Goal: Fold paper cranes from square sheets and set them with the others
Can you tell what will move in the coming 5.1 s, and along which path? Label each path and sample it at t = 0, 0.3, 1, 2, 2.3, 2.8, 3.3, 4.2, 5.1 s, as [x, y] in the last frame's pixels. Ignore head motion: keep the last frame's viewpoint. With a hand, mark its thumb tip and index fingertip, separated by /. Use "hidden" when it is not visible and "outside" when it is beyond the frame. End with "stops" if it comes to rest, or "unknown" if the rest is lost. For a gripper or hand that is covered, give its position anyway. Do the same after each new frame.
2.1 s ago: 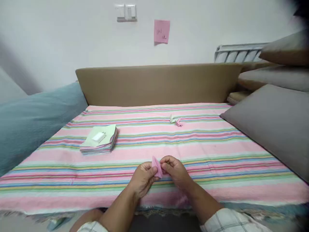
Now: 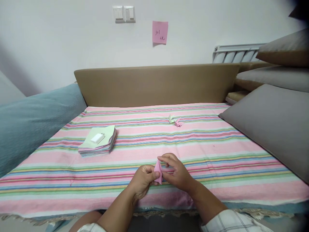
pink paper crane: [158, 171] [158, 173] [159, 175] [158, 173] [159, 173] [158, 170] [157, 169] [154, 167] [152, 170]
left hand: [161, 174]/[159, 176] [160, 172]/[159, 178] [161, 170]/[161, 179] [163, 173]/[159, 176] [162, 174]/[160, 174] [160, 170]/[158, 173] [159, 169]/[157, 172] [156, 164]/[156, 167] [155, 165]/[153, 171]
right hand: [161, 172]/[157, 158] [162, 172]/[158, 159] [164, 174]/[161, 172] [163, 170]/[162, 172] [162, 170]/[161, 172] [162, 170]/[158, 169] [162, 169]/[159, 169] [156, 174]/[156, 171] [153, 176]/[155, 180]

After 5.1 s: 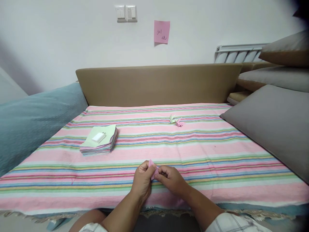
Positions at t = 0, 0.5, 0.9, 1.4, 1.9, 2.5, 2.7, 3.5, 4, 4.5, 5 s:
pink paper crane: [153, 169] [160, 161] [160, 160] [160, 161] [159, 160] [157, 162] [157, 164] [157, 166] [159, 166] [160, 168] [161, 166]
left hand: [156, 164]/[154, 171] [160, 167]/[157, 168] [159, 165]/[157, 170] [159, 166]/[156, 171] [159, 165]/[156, 169] [158, 165]/[153, 166] [159, 167]/[155, 168] [159, 166]/[158, 172] [158, 168]/[156, 175] [158, 172]/[156, 179] [160, 166]/[158, 171]
right hand: [154, 175]/[156, 180] [161, 165]/[163, 170] [161, 166]/[161, 173] [160, 167]/[162, 175] [160, 168]/[160, 171] [159, 169]/[159, 166] [159, 170]/[158, 167] [162, 170]/[161, 169] [164, 164]/[162, 168] [160, 166]/[159, 168] [162, 163]/[160, 164]

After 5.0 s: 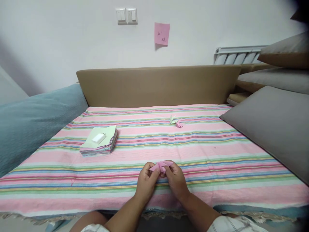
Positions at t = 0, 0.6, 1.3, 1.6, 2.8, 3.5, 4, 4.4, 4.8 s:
left hand: [160, 168]/[158, 172] [155, 164]/[157, 171] [157, 164]/[158, 174] [156, 162]/[157, 174] [153, 160]/[160, 167] [152, 160]/[159, 167] [152, 159]/[160, 163] [151, 158]/[153, 160] [149, 158]/[151, 161]
right hand: [162, 164]/[160, 166] [159, 162]/[158, 168] [159, 163]/[159, 171] [159, 165]/[159, 174] [163, 159]/[162, 172] [164, 159]/[164, 174] [167, 157]/[165, 167] [169, 156]/[167, 163] [169, 156]/[168, 160]

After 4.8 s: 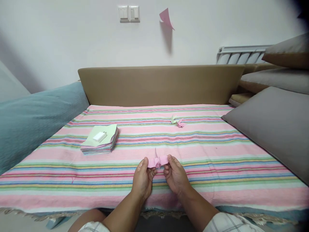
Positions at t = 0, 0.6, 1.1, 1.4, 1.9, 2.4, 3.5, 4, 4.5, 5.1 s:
pink paper crane: [157, 162] [159, 160] [161, 159] [159, 158] [156, 158] [164, 149] [180, 120] [179, 121] stops
right hand: [169, 155]/[168, 159] [171, 153]/[172, 154] [174, 151]/[176, 152] [173, 151]/[174, 150] [162, 159]/[163, 160] [171, 151]/[170, 153] [183, 117]/[184, 117] unknown

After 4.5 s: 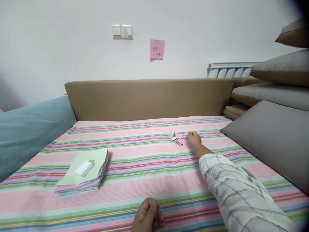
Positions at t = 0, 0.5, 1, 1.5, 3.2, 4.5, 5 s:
light green paper sheet: [85, 167] [85, 167] [90, 167] hidden [104, 162] [165, 211] [166, 211]
left hand: [155, 200]/[157, 208] [125, 194]/[128, 192] [88, 189]/[90, 176] unknown
right hand: [189, 132]/[187, 133] [194, 173]/[190, 170] [181, 193]/[177, 189] [178, 192]/[174, 189] [179, 201]/[174, 199] [185, 228]/[173, 208] [191, 209]/[181, 202]

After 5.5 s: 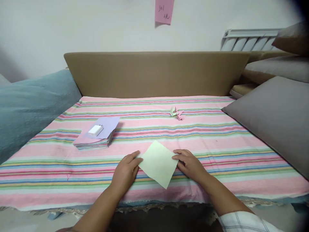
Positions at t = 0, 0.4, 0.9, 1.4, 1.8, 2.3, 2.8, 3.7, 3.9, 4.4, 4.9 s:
light green paper sheet: [159, 164] [159, 163] [158, 157] [156, 154] stops
left hand: [137, 164]/[143, 159] [141, 168]/[142, 164] [139, 166]/[140, 165] [139, 163]/[137, 164] [138, 161]/[136, 166] [138, 161]/[135, 166] [157, 183]/[160, 170] [160, 188]/[163, 171] stops
right hand: [179, 162]/[171, 158] [179, 163]/[172, 159] [180, 162]/[173, 159] [176, 159]/[174, 161] [175, 156]/[176, 161] [174, 157]/[178, 162] [174, 157]/[177, 161] [174, 156]/[177, 161] [175, 156]/[175, 155] [163, 173]/[157, 162] [176, 158]/[172, 155]

